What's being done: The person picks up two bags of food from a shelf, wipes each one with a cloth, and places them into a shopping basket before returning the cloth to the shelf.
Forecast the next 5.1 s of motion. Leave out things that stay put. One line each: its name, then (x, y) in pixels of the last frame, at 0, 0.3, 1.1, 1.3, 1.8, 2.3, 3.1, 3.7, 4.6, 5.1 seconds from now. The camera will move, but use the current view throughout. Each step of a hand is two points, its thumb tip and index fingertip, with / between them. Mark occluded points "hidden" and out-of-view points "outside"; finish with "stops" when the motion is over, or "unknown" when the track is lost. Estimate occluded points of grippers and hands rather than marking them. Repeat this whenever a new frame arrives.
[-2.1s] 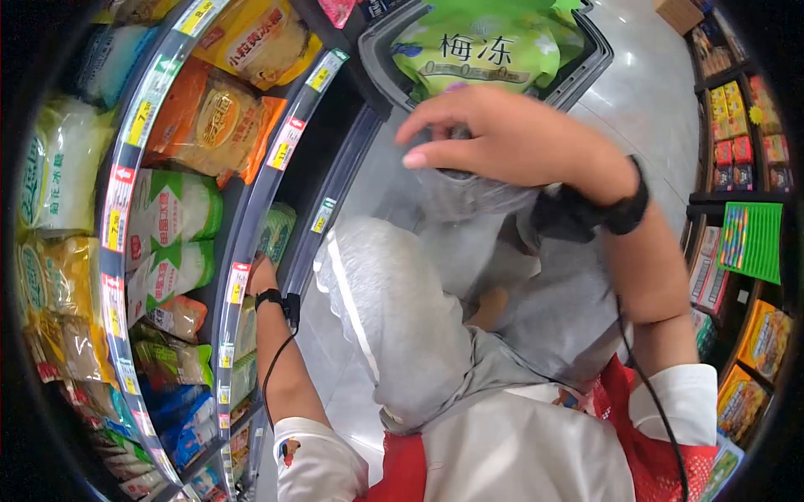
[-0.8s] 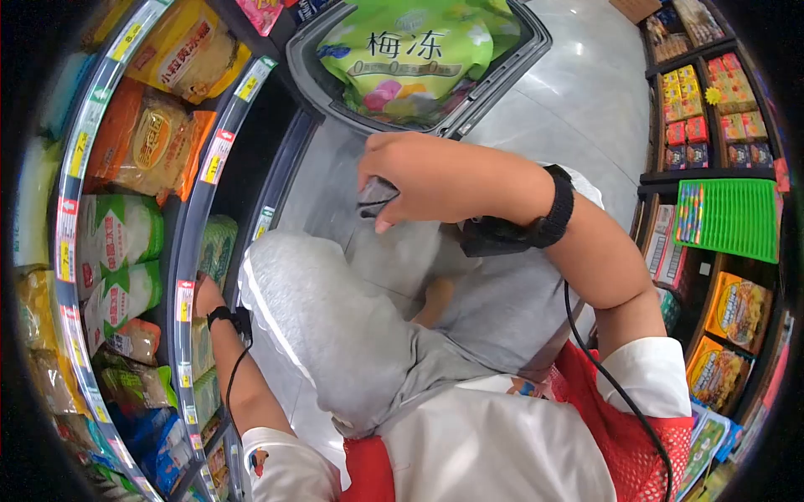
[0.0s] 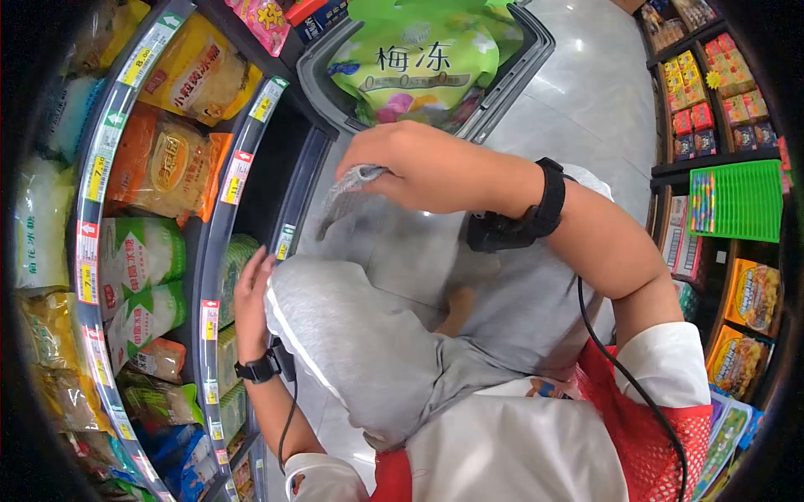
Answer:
gray striped cloth: (349, 195) (356, 176) (397, 135) (380, 136) (362, 123) (361, 174) (339, 182) (334, 199) (324, 176) (341, 206)
left hand: (265, 265)/(263, 249) (312, 221)/(302, 181) (342, 187)/(343, 167) (298, 173)/(298, 161) (265, 177)/(271, 190) (328, 186)/(306, 155) (299, 190)/(276, 184) (301, 188)/(289, 174) (292, 179)/(276, 150) (333, 194)/(313, 157)
right hand: (370, 186)/(344, 177) (345, 157)/(328, 142) (424, 12)/(433, 22) (433, 5)/(435, 12) (433, 18)/(435, 17) (353, 156)/(347, 128) (359, 137)/(346, 125) (341, 153)/(331, 144) (348, 141)/(327, 115) (348, 203)/(279, 154)

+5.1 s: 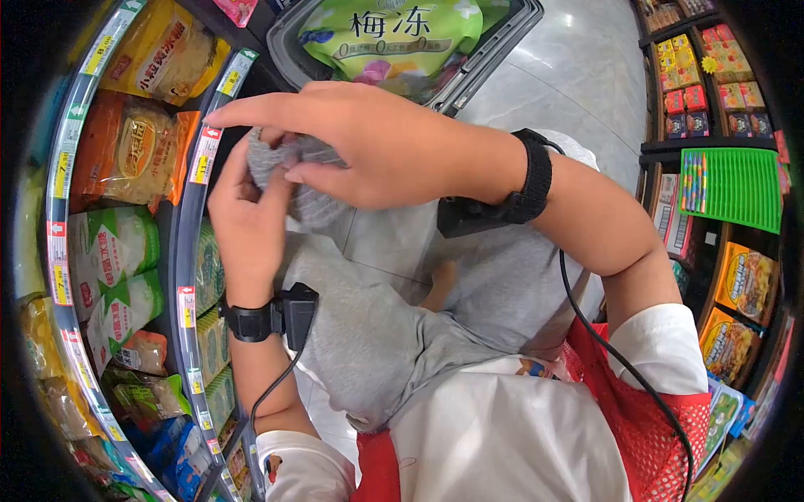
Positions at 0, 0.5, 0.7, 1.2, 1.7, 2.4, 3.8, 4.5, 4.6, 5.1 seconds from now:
gray striped cloth: (299, 176) (278, 145) (293, 160) (341, 118) (352, 142) (373, 215) (352, 186) (361, 186) (356, 188) (362, 180)
green and white striped food bag: (210, 266) (210, 266) (210, 266) (210, 266) (210, 266) (210, 266) (222, 248) stops
left hand: (292, 163)/(272, 125) (219, 172)/(221, 138) (222, 181)/(223, 138) (285, 169)/(271, 149) (326, 188)/(316, 161) (216, 267)/(205, 264) (207, 277)/(208, 294) (197, 278)/(198, 285) (195, 277)/(195, 280) (210, 283)/(198, 292)
right hand: (304, 172)/(221, 122) (294, 113)/(274, 49) (293, 119)/(273, 66) (308, 103)/(300, 79) (340, 113)/(328, 84) (362, 191)/(364, 173) (379, 179)/(375, 162) (386, 179)/(381, 163) (385, 178)/(379, 163) (394, 174)/(390, 156)

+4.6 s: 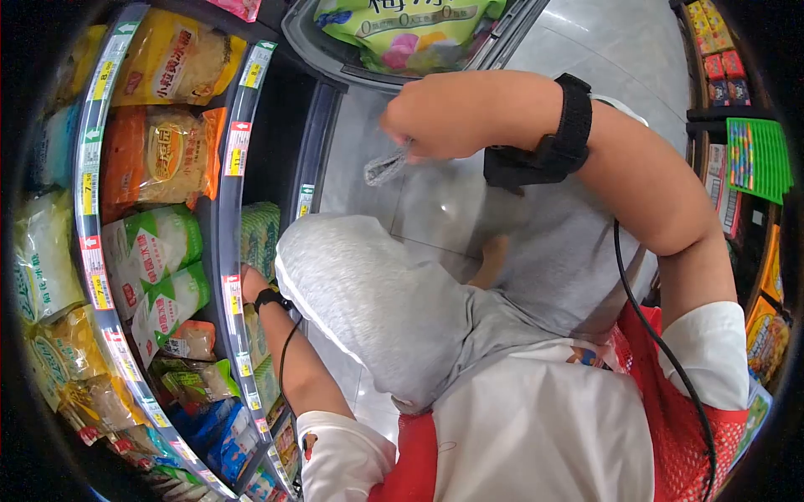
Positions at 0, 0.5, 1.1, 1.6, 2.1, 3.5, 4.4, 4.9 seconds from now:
gray striped cloth: (389, 167) (395, 159) (385, 167) (388, 170) (390, 173) (399, 172) (437, 158) (421, 113)
green and white striped food bag: (259, 238) (261, 242) (243, 292) (226, 320) (246, 311) (291, 289) (685, 348) (508, 200)
left hand: (241, 264)/(241, 267) (256, 270)/(244, 278) (283, 275)/(260, 279) (306, 284)/(269, 285) (301, 290)/(299, 278) (318, 275)/(323, 264) (260, 264)/(268, 229) (293, 172)/(309, 172)
right hand: (419, 155)/(412, 139) (428, 150)/(423, 132) (416, 156)/(419, 136) (412, 160)/(414, 142) (415, 160)/(412, 144) (427, 164)/(426, 143) (440, 145)/(445, 124) (430, 102)/(436, 89)

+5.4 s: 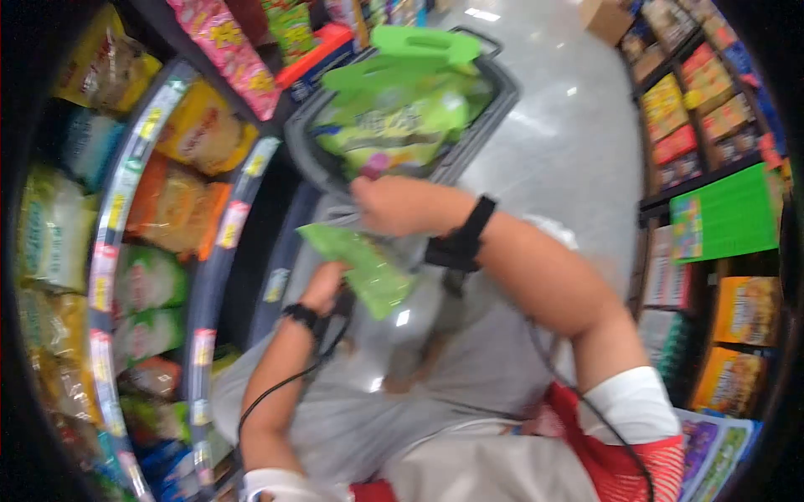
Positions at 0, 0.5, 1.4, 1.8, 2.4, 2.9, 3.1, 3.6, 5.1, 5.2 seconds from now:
gray striped cloth: (342, 211) (336, 261) (395, 259) (324, 303) (380, 264) (339, 312) (344, 279) (410, 280) (356, 288) (344, 293)
green and white striped food bag: (362, 266) (368, 262) (364, 264) (345, 330) (342, 317) (364, 305) (364, 302) (357, 308) (384, 318) (386, 316)
left hand: (350, 265)/(357, 260) (359, 282)/(361, 286) (361, 278)/(363, 278) (346, 342)/(349, 343) (347, 343)/(346, 335) (337, 330)/(349, 323) (342, 318)/(355, 316) (339, 326)/(350, 321) (386, 341)/(337, 304) (384, 335)/(341, 300)
right hand: (367, 215)/(369, 197) (355, 263)/(344, 254) (404, 269)/(406, 256) (328, 331)/(306, 314) (371, 270)/(373, 260) (345, 335)/(332, 320) (356, 293)/(348, 280) (405, 283)/(410, 289) (368, 294)/(367, 285) (358, 294)/(359, 290)

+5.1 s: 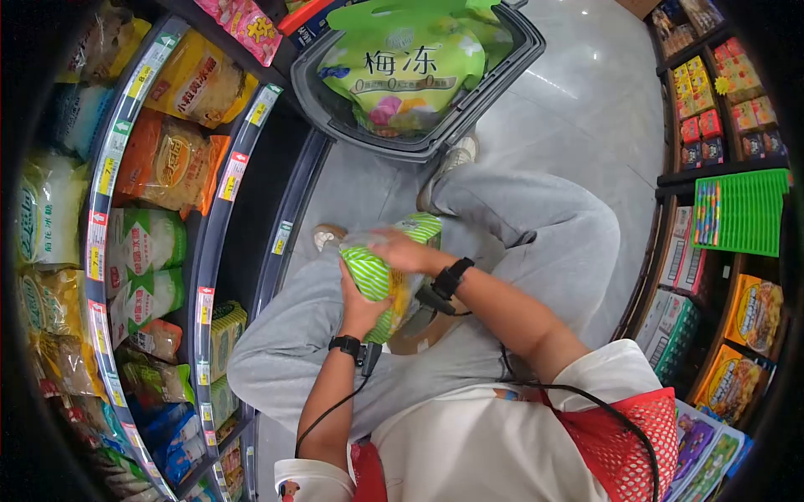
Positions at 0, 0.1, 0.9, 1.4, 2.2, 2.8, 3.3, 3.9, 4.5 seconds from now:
gray striped cloth: (362, 241) (347, 246) (409, 248) (399, 240) (412, 224) (412, 209) (365, 232) (410, 242) (396, 246)
green and white striped food bag: (389, 274) (391, 272) (376, 270) (371, 264) (377, 262) (388, 275) (381, 278) (353, 279) (278, 222)
left hand: (391, 298)/(341, 258) (389, 292)/(345, 254) (366, 301)/(394, 279) (368, 289)/(369, 255) (367, 270)/(336, 266) (383, 295)/(327, 272) (380, 285)/(328, 271) (342, 298)/(291, 287) (227, 270)/(242, 249)
right hand: (374, 248)/(374, 238) (362, 248)/(364, 244) (405, 244)/(414, 241) (386, 254)/(390, 238) (404, 228)/(413, 226) (402, 210)/(411, 207) (359, 236)/(364, 230) (403, 235)/(411, 247) (403, 239)/(408, 239)

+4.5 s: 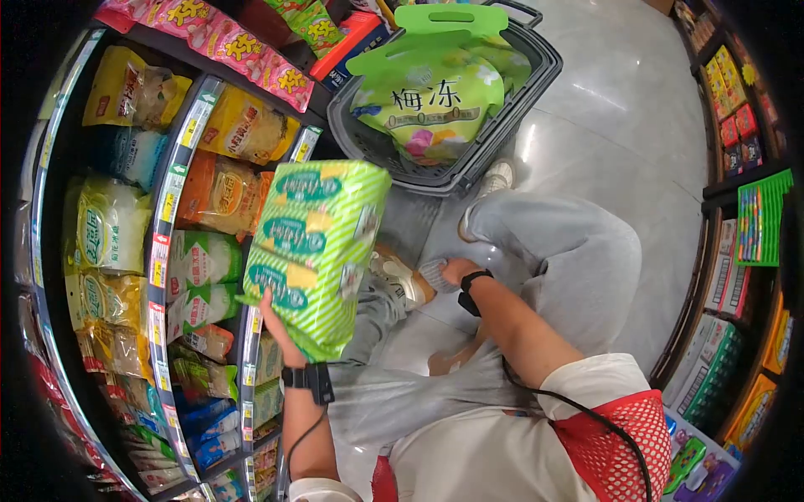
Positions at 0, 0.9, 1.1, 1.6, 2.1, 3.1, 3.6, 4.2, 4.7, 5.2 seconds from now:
gray striped cloth: (436, 272) (439, 255) (442, 255) (417, 303) (422, 315) (257, 341) (260, 336) (321, 318) (295, 300) (281, 302)
green and white striped food bag: (314, 251) (368, 138) (400, 127) (400, 127) (400, 127) (400, 127) (400, 127) (400, 127) (400, 127) hidden
left hand: (269, 289)/(284, 272) (343, 187)/(358, 182) (392, 280)/(399, 278) (423, 313)/(407, 298) (398, 316)/(403, 314) (246, 356)/(240, 351) (252, 347)/(244, 330) (311, 324)/(308, 309) (311, 294)/(302, 301) (291, 299)/(279, 294)
right hand: (442, 265)/(449, 265) (437, 262)/(452, 267) (439, 263)/(454, 266) (417, 306)/(423, 298) (420, 300)/(424, 290) (278, 335)/(266, 323) (277, 335)/(252, 311) (331, 367)/(314, 344) (350, 363)/(345, 353) (333, 321)/(332, 315)

